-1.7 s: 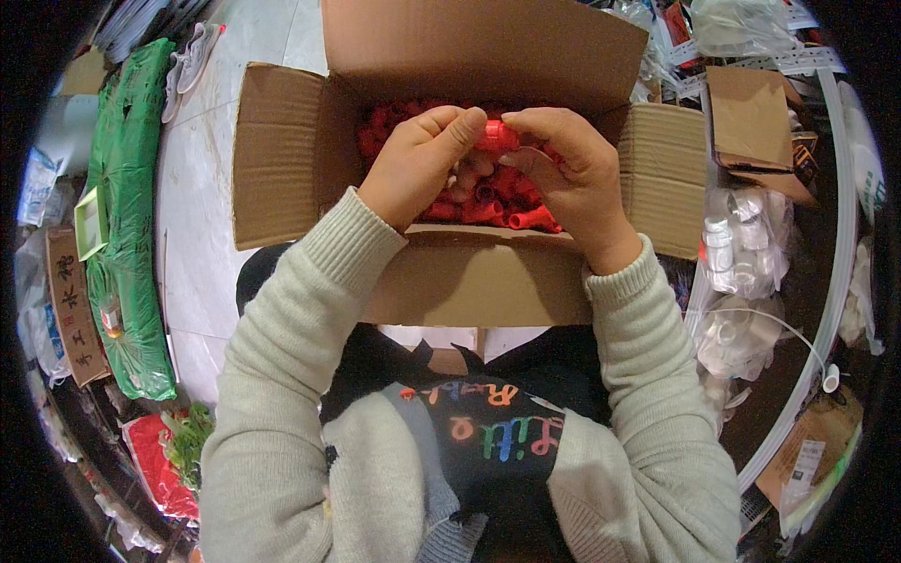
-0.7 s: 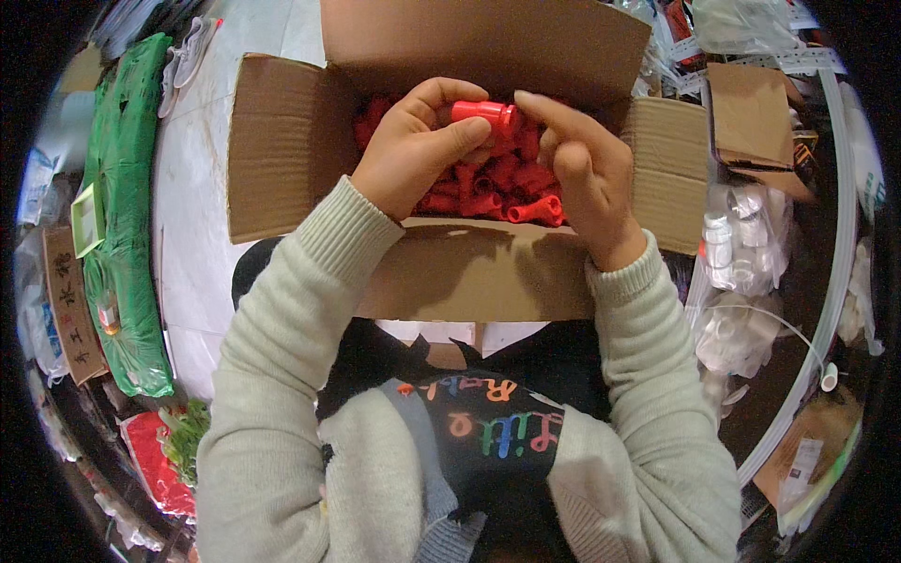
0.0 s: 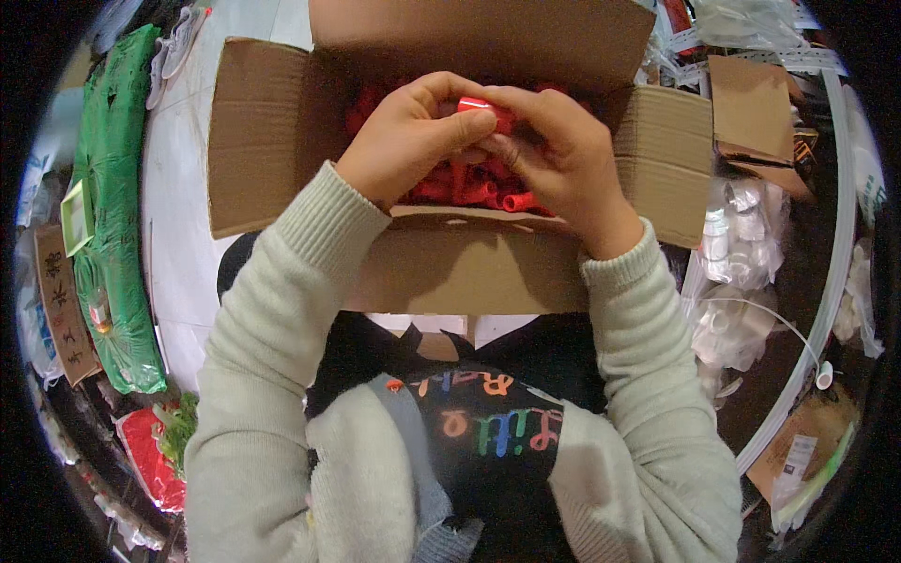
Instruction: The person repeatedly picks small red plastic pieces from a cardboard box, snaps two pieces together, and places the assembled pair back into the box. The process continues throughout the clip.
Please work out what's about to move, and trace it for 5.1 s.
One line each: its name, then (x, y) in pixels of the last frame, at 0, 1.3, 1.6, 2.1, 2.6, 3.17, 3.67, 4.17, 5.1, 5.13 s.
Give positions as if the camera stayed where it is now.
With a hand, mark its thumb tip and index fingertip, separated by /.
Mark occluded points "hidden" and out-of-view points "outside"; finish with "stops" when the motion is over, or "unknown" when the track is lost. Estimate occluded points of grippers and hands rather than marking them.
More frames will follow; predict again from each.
red plastic pipe coupling: hidden hidden (465, 173) (476, 203) (486, 232) (494, 264) (495, 294) (499, 292) (481, 149) (480, 141)
left hand: (488, 110)/(489, 104) (442, 218)/(436, 186) (457, 190)/(466, 167) (461, 222)/(472, 195) (466, 243)/(480, 216) (475, 274)/(491, 250) (480, 306)/(496, 282) (486, 304)/(501, 280) (486, 171)/(503, 144) (481, 161)/(498, 135)
right hand: (494, 146)/(499, 95) (529, 115)/(548, 99) (519, 102)/(536, 90) (484, 102)/(486, 80) (468, 113)/(454, 96) (463, 179)/(455, 173) (388, 151)/(414, 133) (409, 142)/(421, 134) (540, 96)/(544, 67) (537, 101)/(540, 70)

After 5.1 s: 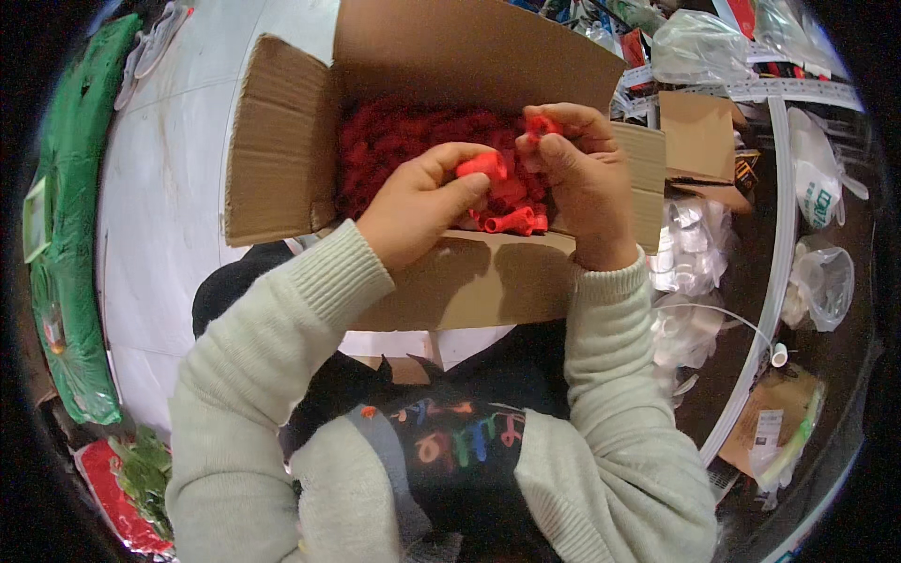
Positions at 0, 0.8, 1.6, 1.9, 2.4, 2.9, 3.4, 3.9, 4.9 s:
red plastic pipe coupling: (481, 167) (493, 189) (486, 193) (476, 180) (469, 177) (475, 181) (342, 68) hidden hidden
small red threaded insert: (541, 127) (520, 192) (522, 201) (508, 183) (495, 175) (502, 183) hidden hidden hidden
left hand: (485, 184)/(495, 163) (487, 190)/(495, 186) (483, 204)/(494, 173) (479, 195)/(490, 164) (472, 188)/(483, 160) (476, 190)/(485, 157) (352, 76)/(348, 63) (335, 65)/(333, 62) (251, 55)/(299, 41)
right hand: (541, 137)/(543, 111) (519, 205)/(523, 172) (564, 209)/(515, 182) (570, 200)/(516, 169) (560, 182)/(514, 151) (490, 205)/(494, 157) (539, 170)/(551, 138) (429, 182)/(425, 176) (449, 136)/(449, 117)

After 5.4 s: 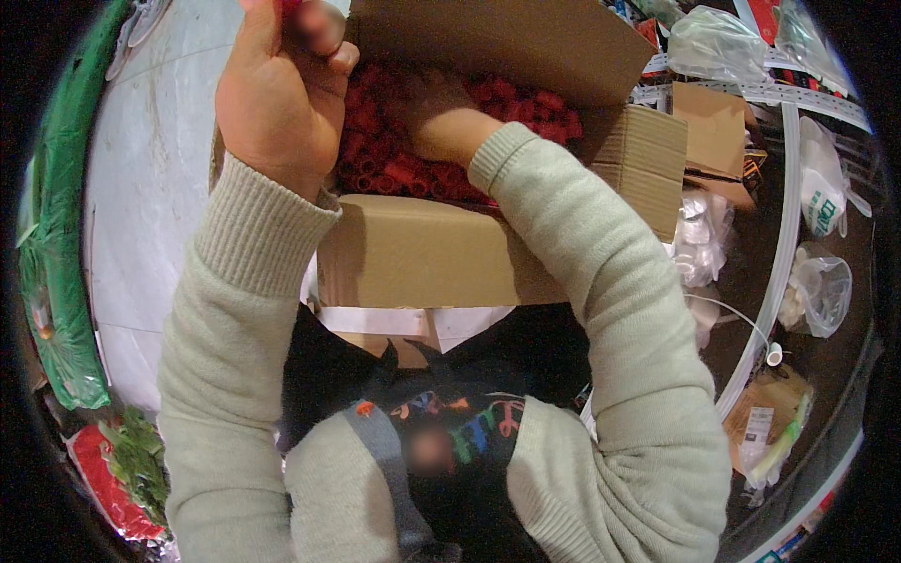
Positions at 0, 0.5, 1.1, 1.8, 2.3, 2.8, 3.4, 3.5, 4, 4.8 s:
red plastic pipe coupling: (290, 6) (287, 7) outside (336, 3) (378, 26) (462, 92) (497, 107) (494, 110) (504, 126) (506, 130)
small red threaded insert: hidden hidden hidden hidden hidden (488, 116) (532, 99) (537, 99) (538, 123) (530, 137)
left hand: (239, 1)/outside (241, 0)/outside outside/(303, 3) (289, 4)/(326, 14) (347, 12)/(394, 31) (425, 73)/(461, 92) (475, 90)/(499, 107) (477, 94)/(498, 111) (499, 104)/(524, 126) (489, 101)/(496, 129)
right hand: (403, 124)/(389, 103) (456, 168)/(444, 161) (395, 104)/(400, 103) (397, 106)/(403, 101) (415, 91)/(409, 90) (491, 128)/(485, 117) (537, 110)/(533, 84) (544, 110)/(541, 87) (533, 134)/(536, 100) (525, 159)/(538, 124)

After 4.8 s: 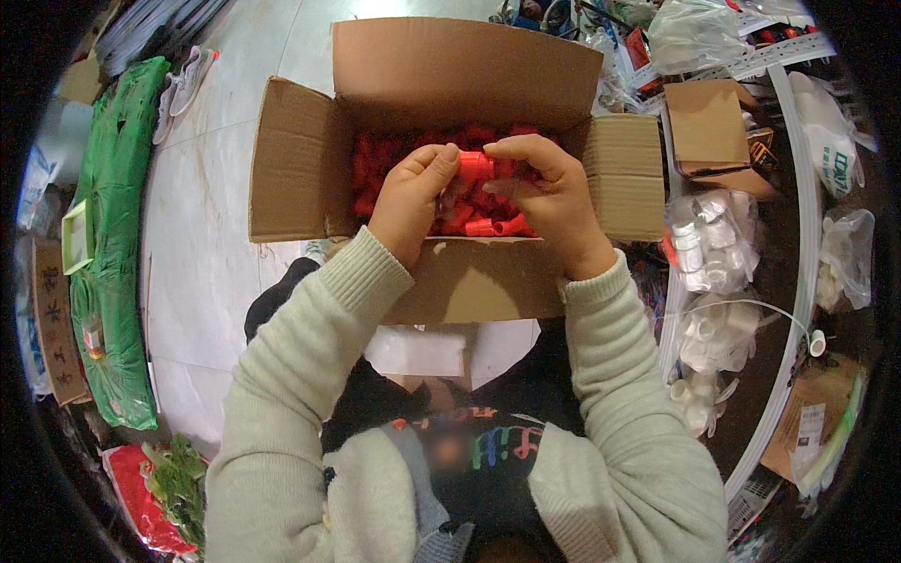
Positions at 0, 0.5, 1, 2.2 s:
left hand: (451, 143)/(465, 165) (470, 161)/(474, 152) (461, 159)/(464, 142) (470, 155)/(475, 157)
right hand: (491, 186)/(493, 154) (489, 179)/(496, 170) (517, 162)/(496, 145) (484, 160)/(491, 153)

